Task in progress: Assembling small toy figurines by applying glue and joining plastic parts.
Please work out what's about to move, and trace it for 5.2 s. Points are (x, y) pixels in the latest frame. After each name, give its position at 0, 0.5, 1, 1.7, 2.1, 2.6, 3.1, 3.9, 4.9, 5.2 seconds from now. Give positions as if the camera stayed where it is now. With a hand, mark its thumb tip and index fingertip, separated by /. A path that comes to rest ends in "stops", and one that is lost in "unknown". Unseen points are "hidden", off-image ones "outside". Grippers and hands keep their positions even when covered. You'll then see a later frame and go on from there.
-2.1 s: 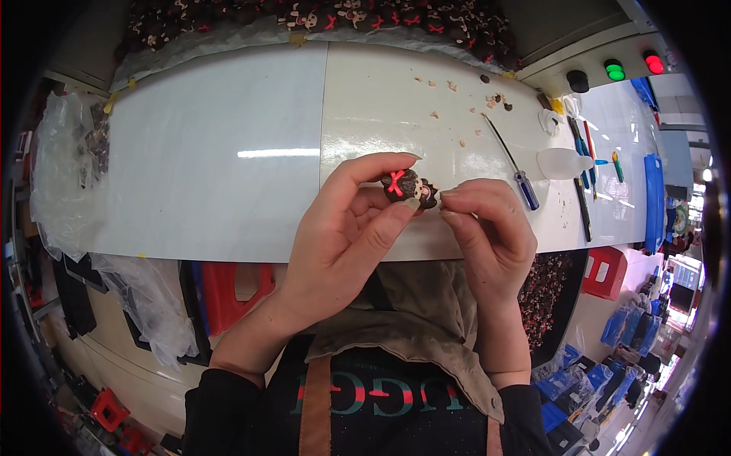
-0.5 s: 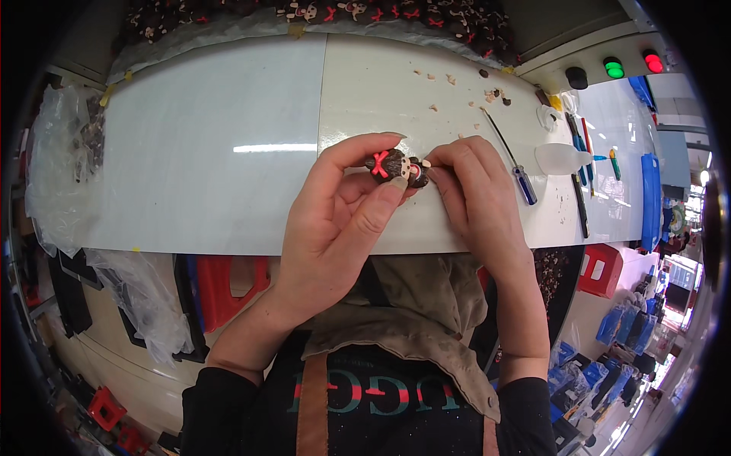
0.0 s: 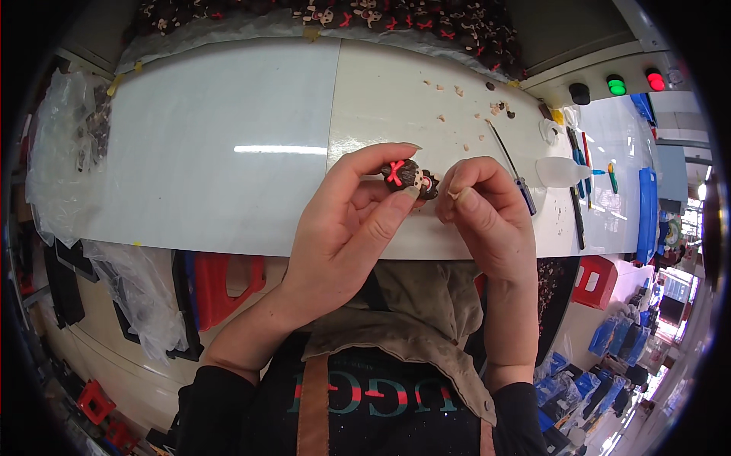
small brown doll figurine with red bow: (410, 179) (412, 181) (415, 184) (424, 186) (437, 192) (437, 193) (439, 200) (447, 207) (448, 209) (451, 212)
left hand: (403, 199)/(406, 149) (404, 202)/(412, 153) (405, 201)/(410, 158) (407, 190)/(417, 140) (423, 194)/(431, 147) (428, 194)/(440, 164) (432, 194)/(446, 161) (439, 209)/(452, 184) (442, 210)/(454, 186) (445, 209)/(458, 181)
right hand: (465, 197)/(456, 186) (447, 209)/(442, 195) (448, 201)/(443, 182) (466, 214)/(476, 198) (447, 230)/(466, 217) (444, 229)/(450, 217) (454, 234)/(480, 211) (441, 244)/(452, 230) (443, 238)/(454, 229) (448, 252)/(478, 224)

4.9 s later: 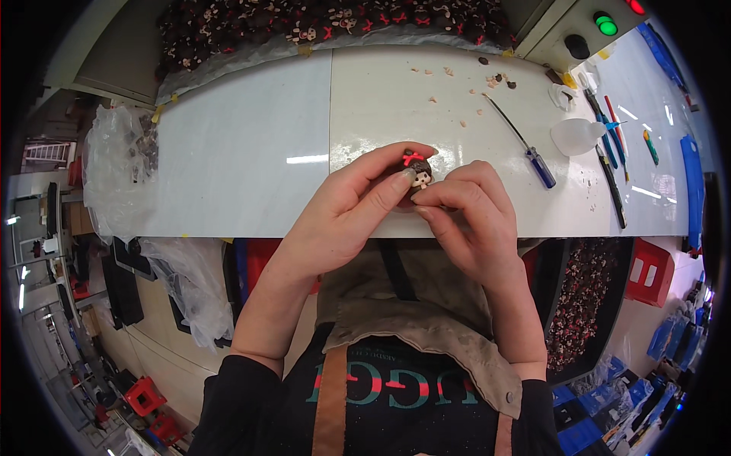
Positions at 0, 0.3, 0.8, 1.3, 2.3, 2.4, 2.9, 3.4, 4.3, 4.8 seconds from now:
small brown doll figurine with red bow: hidden hidden hidden hidden hidden hidden hidden (486, 243) (480, 283) (477, 279)
left hand: (405, 175)/(427, 155) (404, 173)/(426, 149) (398, 171)/(421, 146) (407, 186)/(426, 147) (561, 390)/(548, 371) (517, 218)/(538, 188) outside (479, 271)/(502, 201) (463, 302)/(485, 264) (464, 282)/(477, 255)
right hand: (423, 206)/(425, 193) (423, 217)/(442, 183) (421, 217)/(445, 187) (423, 216)/(457, 182) (608, 276)/(613, 272) (607, 258)/(610, 252) (534, 184)/(538, 189) (527, 244)/(533, 239) (475, 304)/(493, 286) (467, 300)/(489, 285)

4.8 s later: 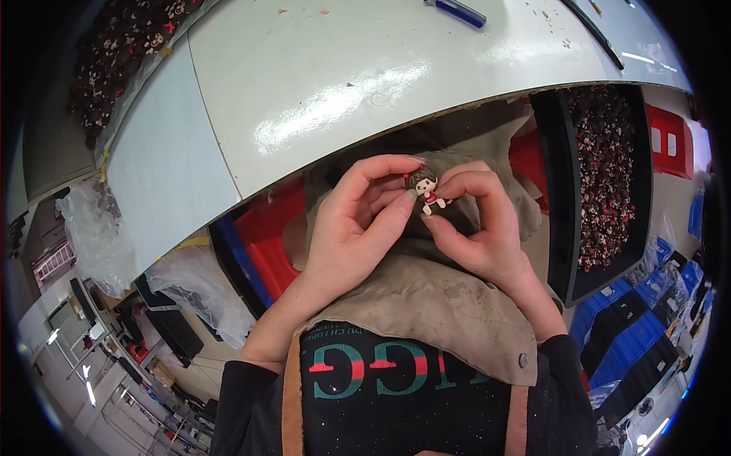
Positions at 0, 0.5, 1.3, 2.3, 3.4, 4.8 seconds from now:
left hand: (406, 201)/(411, 160) (408, 200)/(420, 157) (401, 198)/(416, 157) (407, 199)/(415, 147) (423, 220)/(426, 149) (429, 220)/(423, 160)
right hand: (431, 222)/(445, 193) (426, 215)/(443, 189) (426, 214)/(445, 190) (423, 211)/(447, 184) (438, 203)/(432, 167) (440, 193)/(442, 167)

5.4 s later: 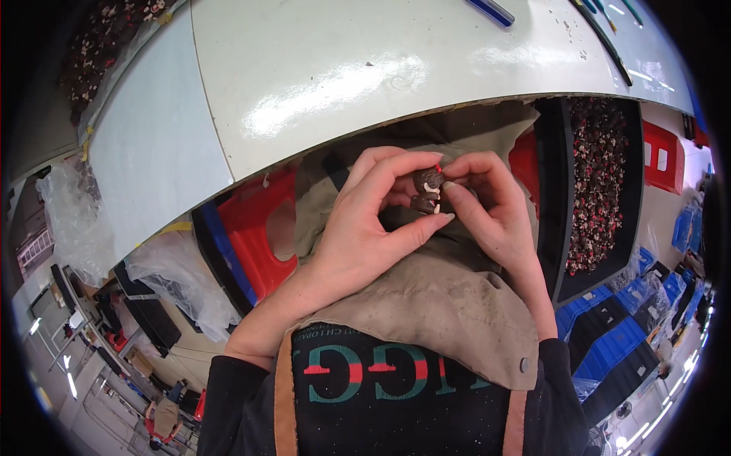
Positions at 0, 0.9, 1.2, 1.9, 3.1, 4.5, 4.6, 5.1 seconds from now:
small brown doll figurine with red bow: (428, 190) (433, 191) (432, 193) (429, 191) (429, 199) (410, 193) (400, 189) (396, 187)
white glue bottle with blue nozzle: hidden hidden hidden hidden hidden outside outside (618, 137)
left hand: (434, 219)/(432, 161) (439, 223)/(435, 163) (439, 222)/(433, 166) (440, 222)/(432, 159) (413, 185)/(441, 173) (415, 231)/(426, 149) (407, 223)/(418, 143) (391, 210)/(424, 155)
right hand: (450, 193)/(449, 169) (453, 190)/(453, 171) (449, 190)/(448, 172) (441, 202)/(438, 166) (429, 216)/(432, 164) unknown

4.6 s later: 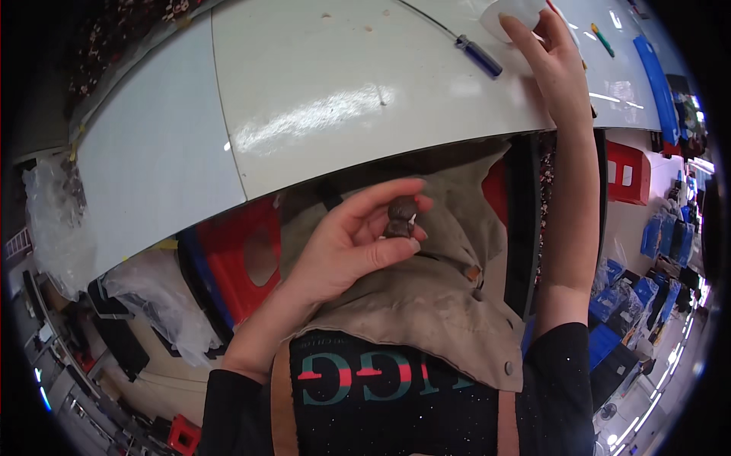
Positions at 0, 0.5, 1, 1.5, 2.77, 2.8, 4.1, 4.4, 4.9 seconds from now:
small brown doll figurine with red bow: (401, 218) (400, 216) (409, 219) (411, 223) (418, 233) (419, 233) (420, 231) (425, 228) (407, 214)
white glue bottle with blue nozzle: (511, 16) (576, 171) (519, 234) (511, 228) (536, 237) (535, 236) (506, 246) (509, 245) (555, 211)
left hand: (408, 246)/(415, 180) (402, 234)/(419, 190) (410, 236)/(427, 199) (413, 242)/(430, 203) (428, 259)/(437, 208) (429, 261)/(435, 208) (430, 267)/(429, 205) (432, 264)/(428, 202) (416, 257)/(413, 186)
right hand: (512, 21)/(521, 4) (551, 183)/(566, 143) (502, 274)/(522, 220) (494, 267)/(514, 216) (514, 278)/(537, 219) (515, 278)/(538, 219) (486, 280)/(522, 232) (488, 280)/(522, 230) (559, 236)/(551, 188)

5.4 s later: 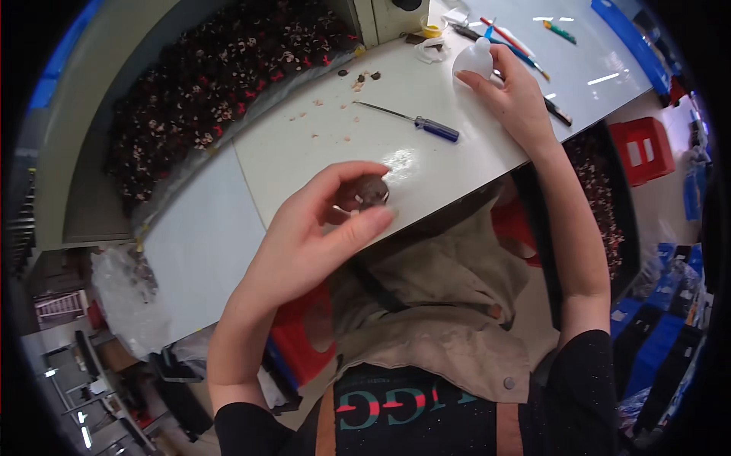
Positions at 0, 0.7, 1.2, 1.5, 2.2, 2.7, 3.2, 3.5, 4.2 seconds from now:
small brown doll figurine with red bow: (371, 194) (412, 165) (415, 171) (415, 186) (415, 184) (412, 177) (380, 183) (385, 180) (388, 182)
left hand: (386, 220)/(383, 180) (389, 124)/(419, 157) (400, 124)/(422, 168) (403, 150)/(423, 186) (419, 150)/(418, 168) (417, 142)/(413, 157) (366, 152)/(384, 164) (379, 151)/(402, 174) (376, 151)/(397, 171)
right hand: (470, 75)/(478, 55) (415, 190)/(416, 141) (415, 197)/(418, 149) (415, 210)/(424, 164) (419, 209)/(427, 167) (422, 199)/(430, 162) (391, 209)/(404, 179) (394, 211)/(404, 177) (396, 215)/(411, 181)

